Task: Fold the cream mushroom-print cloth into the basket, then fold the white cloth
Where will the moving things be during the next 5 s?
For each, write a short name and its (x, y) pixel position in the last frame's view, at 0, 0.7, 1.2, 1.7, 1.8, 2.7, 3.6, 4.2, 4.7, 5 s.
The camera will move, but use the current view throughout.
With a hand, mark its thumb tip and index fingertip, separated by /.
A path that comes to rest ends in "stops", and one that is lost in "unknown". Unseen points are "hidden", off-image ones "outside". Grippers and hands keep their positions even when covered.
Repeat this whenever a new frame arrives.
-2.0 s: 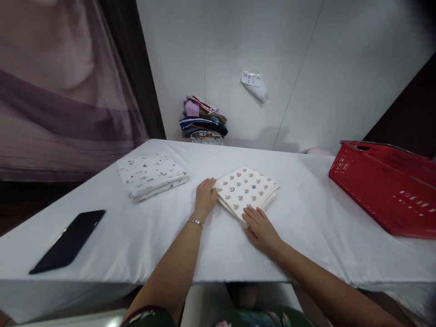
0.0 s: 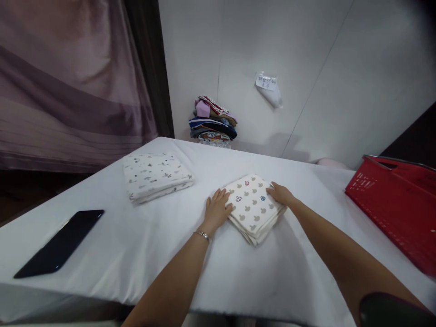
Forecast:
folded cream mushroom-print cloth: (252, 206) (261, 209) (254, 199) (256, 202) (256, 202) (261, 199) (262, 199) (262, 201) (259, 203) (259, 203)
left hand: (230, 205)/(230, 194) (225, 191)/(219, 182) (218, 188)/(211, 181) (229, 218)/(225, 209) (230, 220)/(227, 210) (244, 221)/(245, 211) (247, 219)/(246, 215) (237, 223)/(241, 217) (237, 224)/(239, 219) (221, 209)/(214, 203)
right hand: (267, 189)/(269, 184) (282, 195)/(280, 197) unknown

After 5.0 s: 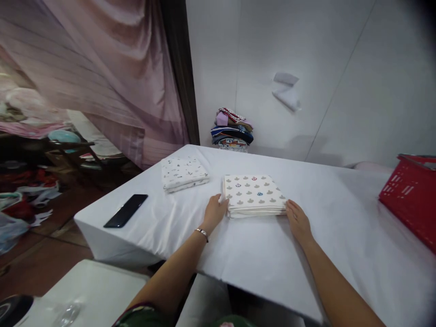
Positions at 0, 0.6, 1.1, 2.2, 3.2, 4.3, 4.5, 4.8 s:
folded cream mushroom-print cloth: (253, 193) (255, 194) (253, 204) (248, 203) (250, 203) (249, 202) (252, 202) (247, 200)
left hand: (227, 200)/(223, 195) (236, 199)/(227, 196) (227, 207)/(217, 198) (218, 213)/(221, 211) (227, 218)/(228, 215) (215, 210)/(219, 208) (230, 201)/(231, 195) (232, 206)/(233, 198)
right hand: (287, 210)/(284, 204) (280, 199)/(280, 198) (279, 216)/(283, 206) (232, 219)/(231, 210) (232, 206)/(231, 205) (227, 217)/(224, 213) (227, 219)/(225, 214) (252, 208)/(249, 201)

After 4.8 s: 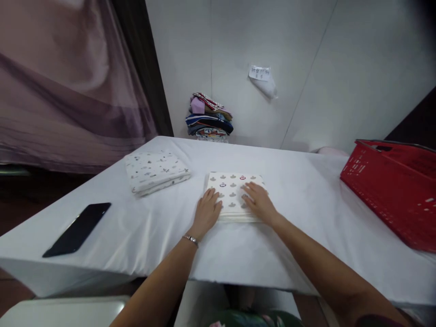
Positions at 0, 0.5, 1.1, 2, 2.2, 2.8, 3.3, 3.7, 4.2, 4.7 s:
left hand: (219, 202)/(220, 194) (218, 196)/(216, 189) (219, 181)/(210, 182) (269, 214)/(261, 200) (261, 210)/(260, 201) (261, 219)/(263, 206) (214, 210)/(217, 201) (219, 207)/(222, 201) stops
right hand: (241, 202)/(237, 195) (251, 197)/(252, 187) (261, 191)/(262, 183) (262, 191)/(263, 186) (261, 190)/(261, 186) (258, 194)/(261, 184) (260, 195)/(259, 185) (248, 211)/(245, 209) (249, 208)/(246, 210) (250, 206)/(247, 211)

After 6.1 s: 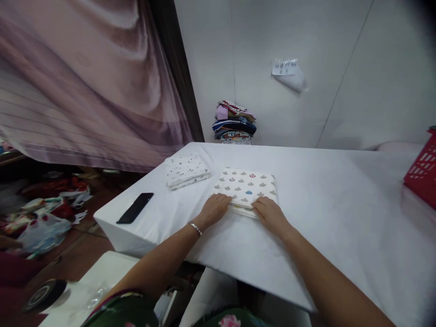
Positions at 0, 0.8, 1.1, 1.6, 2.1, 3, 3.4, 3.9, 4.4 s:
left hand: (225, 204)/(231, 201) (232, 191)/(230, 183) (232, 195)/(229, 185) (233, 195)/(229, 185) (237, 181)/(231, 174) (231, 182)/(225, 175) (224, 186)/(219, 188) (226, 189)/(220, 188) (221, 211)/(221, 204)
right hand: (254, 208)/(251, 209) (252, 212)/(252, 216) (253, 208)/(258, 219) (255, 186)/(259, 179) (256, 189)/(261, 181) (263, 189)/(272, 181) (265, 200)/(279, 192) (279, 197)/(287, 190) (257, 213)/(254, 206)

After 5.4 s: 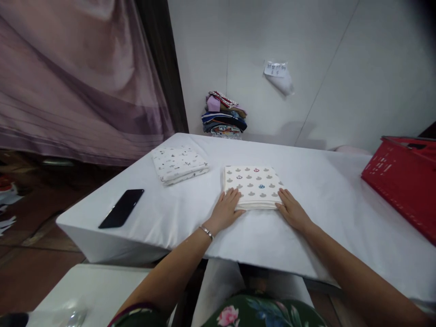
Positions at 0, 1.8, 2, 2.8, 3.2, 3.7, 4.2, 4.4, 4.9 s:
folded cream mushroom-print cloth: (253, 186) (255, 185) (256, 186) (258, 185) (274, 187) (280, 191) (255, 198) stops
left hand: (244, 211)/(243, 194) (248, 208)/(254, 194) (245, 206)/(255, 194) (235, 204)/(245, 189) (242, 200)/(250, 183) (258, 196)/(260, 186) (230, 197)/(228, 191) (230, 195)/(225, 189) (228, 193)/(227, 191)
right hand: (278, 202)/(277, 191) (276, 182)/(275, 182) unknown

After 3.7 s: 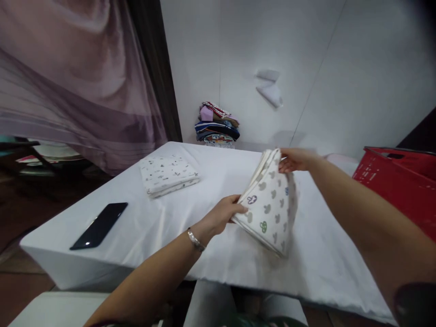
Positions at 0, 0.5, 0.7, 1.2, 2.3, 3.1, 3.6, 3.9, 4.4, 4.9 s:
folded cream mushroom-print cloth: (269, 203) (245, 211) (245, 210) (245, 210) (244, 205) stops
left hand: (245, 210)/(249, 199) (220, 210)/(218, 203) (219, 208)/(215, 201) (218, 206)/(217, 203) (217, 206)/(212, 211) (221, 217)/(224, 217) (223, 224)/(223, 217) (223, 218)/(223, 220) (223, 216)/(222, 219) (226, 226)/(227, 216)
right hand: (276, 150)/(275, 161) (240, 186)/(238, 182) (239, 194)/(237, 187) (228, 190)/(228, 182) (249, 239)/(240, 227) (250, 230)/(246, 230) (251, 234)/(245, 232) (251, 231)/(247, 230) stops

